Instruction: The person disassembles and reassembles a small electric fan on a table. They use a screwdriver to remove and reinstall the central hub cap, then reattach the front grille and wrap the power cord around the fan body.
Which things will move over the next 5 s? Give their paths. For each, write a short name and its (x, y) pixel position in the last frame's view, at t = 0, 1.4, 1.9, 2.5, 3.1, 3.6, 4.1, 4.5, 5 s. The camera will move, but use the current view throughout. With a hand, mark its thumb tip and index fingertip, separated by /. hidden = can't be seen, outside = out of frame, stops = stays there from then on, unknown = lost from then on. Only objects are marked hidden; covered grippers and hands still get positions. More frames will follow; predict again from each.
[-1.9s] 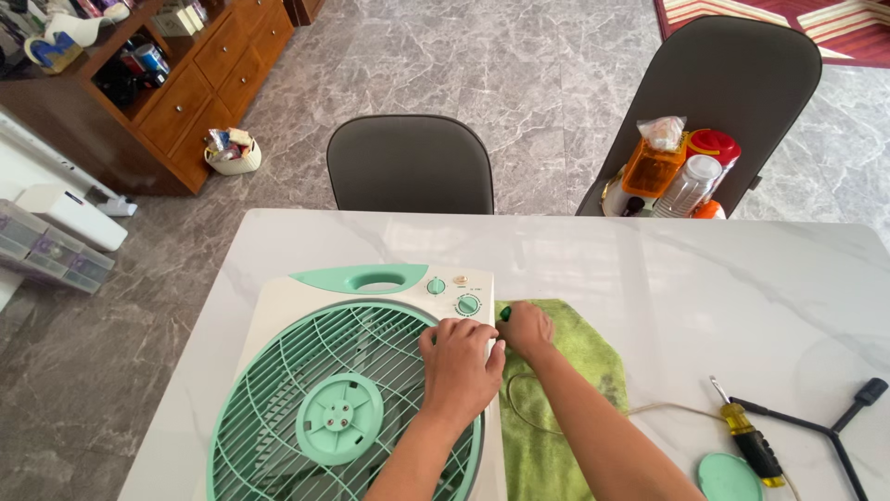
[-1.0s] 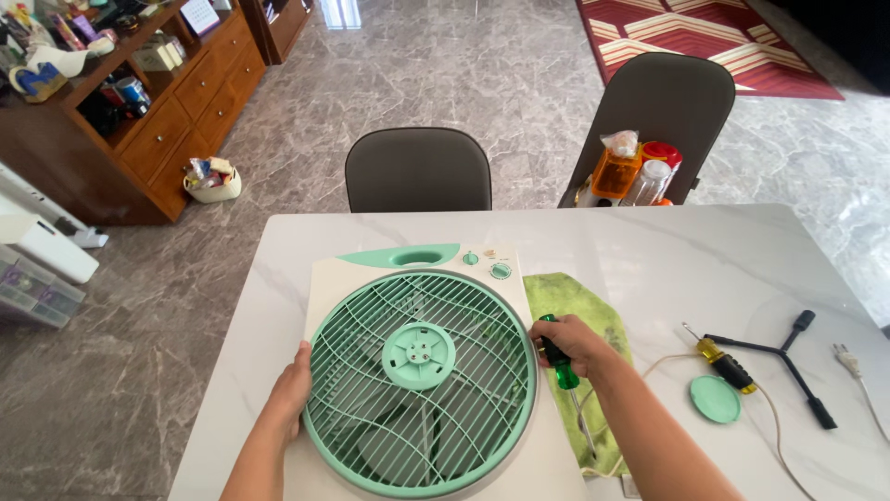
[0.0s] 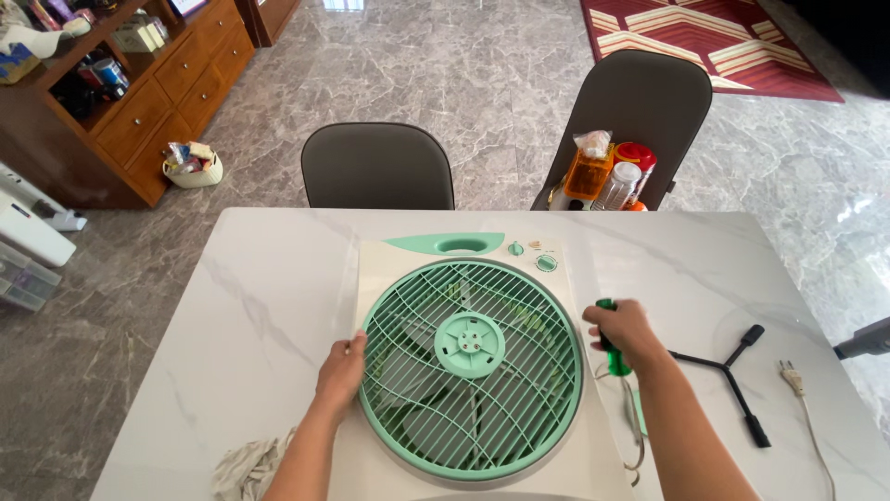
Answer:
green and black screwdriver: (617, 360) (520, 285) (514, 275) (494, 276) (467, 286) (468, 290) (473, 279) (475, 283) (478, 287)
left hand: (365, 330)/(348, 338) (457, 319)/(460, 313) (461, 328)/(463, 321) (466, 332)/(467, 323) (461, 337)/(467, 335) (456, 336)/(467, 335) (488, 297)/(485, 268) (496, 307)/(488, 272) (499, 304)/(495, 281)
right hand: (582, 311)/(584, 318) (546, 208)/(533, 228) (586, 207)/(553, 226) (526, 205)/(514, 222) (462, 238)/(468, 246) (463, 244)/(471, 249) (476, 251)/(469, 224) (461, 259)/(490, 252) (463, 256)/(511, 255)

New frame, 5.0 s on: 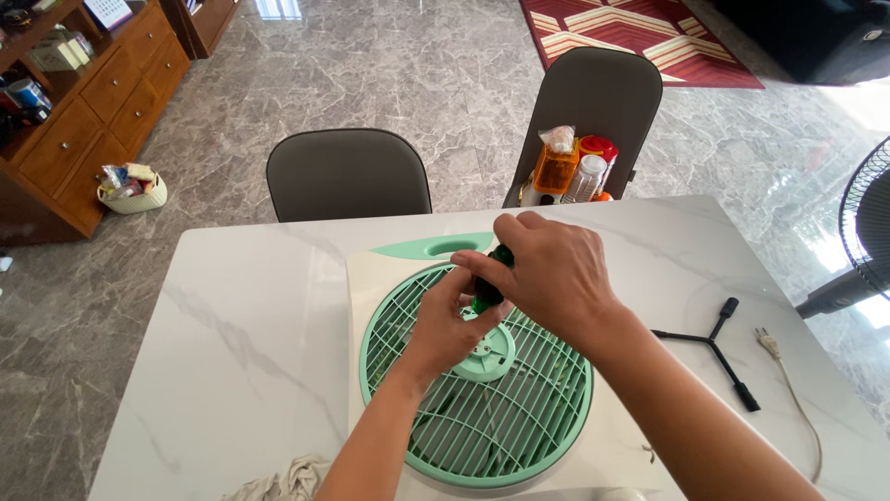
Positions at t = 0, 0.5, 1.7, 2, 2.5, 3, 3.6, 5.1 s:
green and black screwdriver: (487, 292) (486, 292) (482, 292) (482, 286) (472, 283) (475, 294) (480, 290) (534, 259)
left hand: (508, 308)/(500, 285) (504, 310)/(499, 288) (495, 312)/(483, 275) (494, 309)/(481, 283) (488, 302)/(470, 274) (489, 314)/(481, 276) (497, 310)/(485, 277) (466, 345)/(466, 309)
right hand: (472, 262)/(519, 257) (467, 273)/(500, 251) (477, 278)/(487, 260) (464, 287)/(471, 248) (464, 276)/(488, 252) (462, 275)/(494, 263) (465, 279)/(510, 270) (550, 214)/(574, 214)

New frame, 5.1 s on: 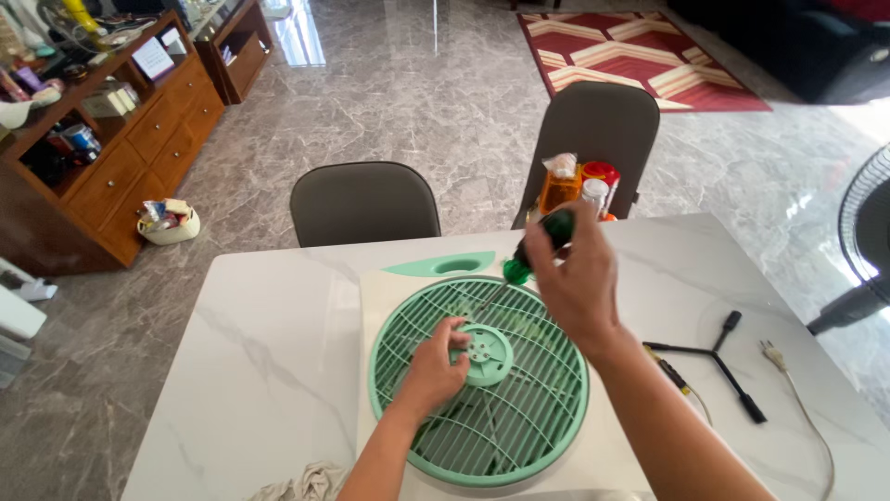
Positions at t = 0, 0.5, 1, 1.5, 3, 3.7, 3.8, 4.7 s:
green and black screwdriver: (519, 269) (677, 356) (661, 429) (677, 363) (544, 369) (536, 358) (536, 358) (529, 348)
round mint hub cap: hidden (659, 399) (634, 391) (608, 329) (482, 325) (469, 343) stops
left hand: (464, 354)/(463, 320) (641, 351)/(638, 349) (649, 357)/(643, 357) (568, 319)/(572, 314) (451, 338)/(450, 331) (425, 341)/(430, 333) (427, 343)/(432, 334) (438, 351)/(437, 338)
right hand: (531, 227)/(554, 227) (668, 364)/(681, 354) (630, 418)/(625, 410) (635, 318)/(629, 316) (502, 322)/(507, 312) (486, 332)/(478, 317) (485, 333)/(477, 319) (480, 335)/(475, 321)

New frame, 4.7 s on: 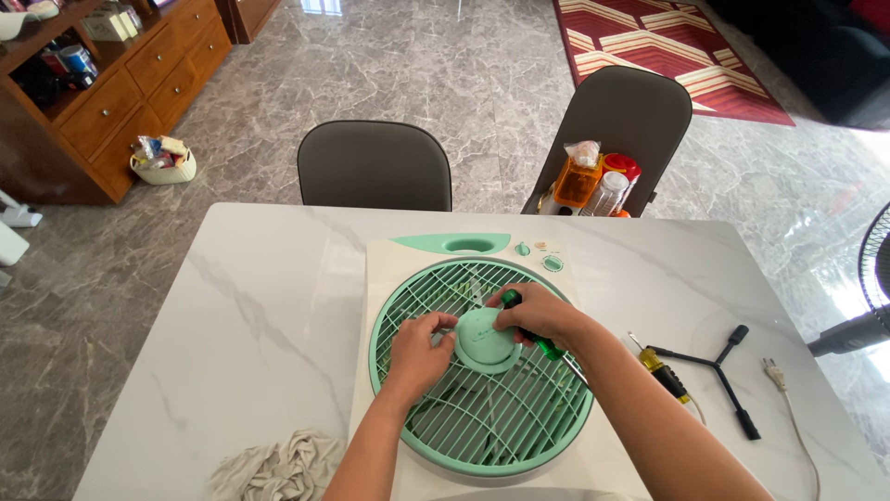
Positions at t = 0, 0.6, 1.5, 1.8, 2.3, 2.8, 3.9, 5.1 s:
green and black screwdriver: (548, 347) (548, 355) (570, 379) (572, 378) (557, 364) (552, 360) (546, 362) (545, 355)
left hand: (453, 338)/(453, 324) (506, 367)/(485, 318) stops
right hand: (498, 327)/(493, 312) (498, 335)/(499, 322) (517, 362)/(524, 339) (520, 360)/(524, 340) (507, 336)/(507, 326) (503, 338)/(498, 324) (501, 332)/(499, 321) (497, 328)/(495, 325)

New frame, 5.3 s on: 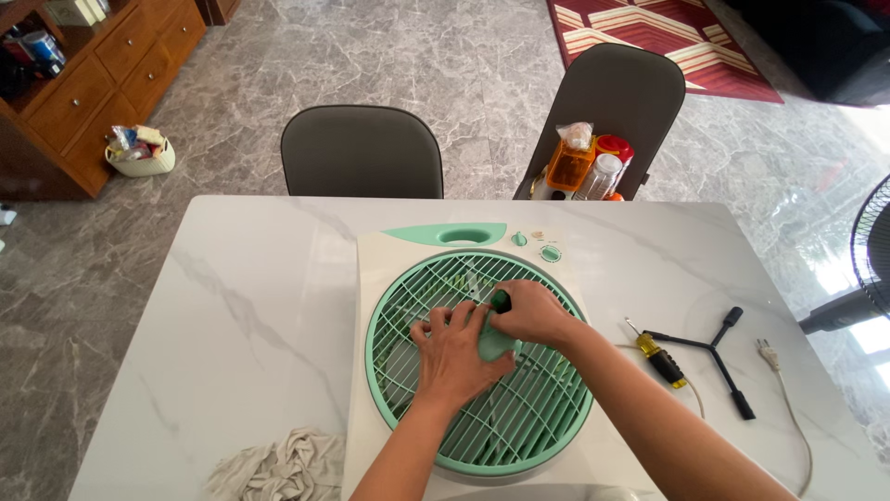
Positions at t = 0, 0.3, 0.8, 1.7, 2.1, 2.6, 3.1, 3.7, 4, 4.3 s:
green and black screwdriver: (535, 338) (562, 345) (571, 345) (573, 333) (570, 337) (588, 330) (629, 325) (630, 376) (627, 373) (638, 372)
left hand: (508, 364)/(486, 312) (509, 360)/(485, 311) (490, 335)/(462, 295) (487, 344)/(438, 293) (489, 346)/(439, 292) (433, 320)/(379, 286) (460, 315)/(440, 287) (658, 367)/(653, 347) (639, 370)/(631, 351) (662, 375)/(655, 357)
right hand: (495, 318)/(495, 308) (511, 321)/(510, 309) (514, 329)/(522, 320) (513, 330)/(516, 305) (511, 332)/(518, 308) (532, 304)/(547, 300) (604, 271)/(616, 273) (623, 381)/(634, 370) (625, 379)/(631, 367) (640, 372)/(647, 359)

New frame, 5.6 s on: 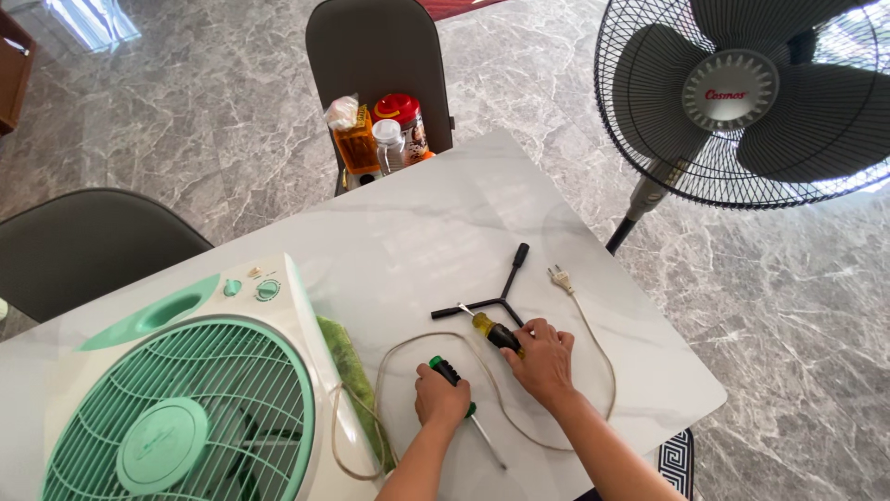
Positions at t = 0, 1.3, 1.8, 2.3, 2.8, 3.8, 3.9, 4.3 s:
white and mint box fan: (181, 431) (181, 431) (181, 431) (181, 431) (218, 445) (211, 390) (208, 332) (307, 183)
green and black screwdriver: (466, 404) (496, 363) (499, 352) stops
beige power cord with plug: (542, 444) (518, 491) (454, 458) (409, 423) (368, 430) (340, 385) (340, 321) (420, 199)
left hand: (464, 381)/(427, 372) (479, 338)/(462, 339) (366, 367)/(371, 355) (193, 464)/(194, 451) (53, 499)/outside (43, 403)/(112, 396) (32, 351)/(107, 341) (142, 226)/(173, 211)
right hand: (504, 352)/(514, 337) (558, 368)/(554, 365) (458, 366)/(463, 358) (405, 358)/(400, 353) (327, 327)/(337, 314) (308, 255)/(340, 272) (317, 200)/(345, 216) (439, 86)/(438, 98)

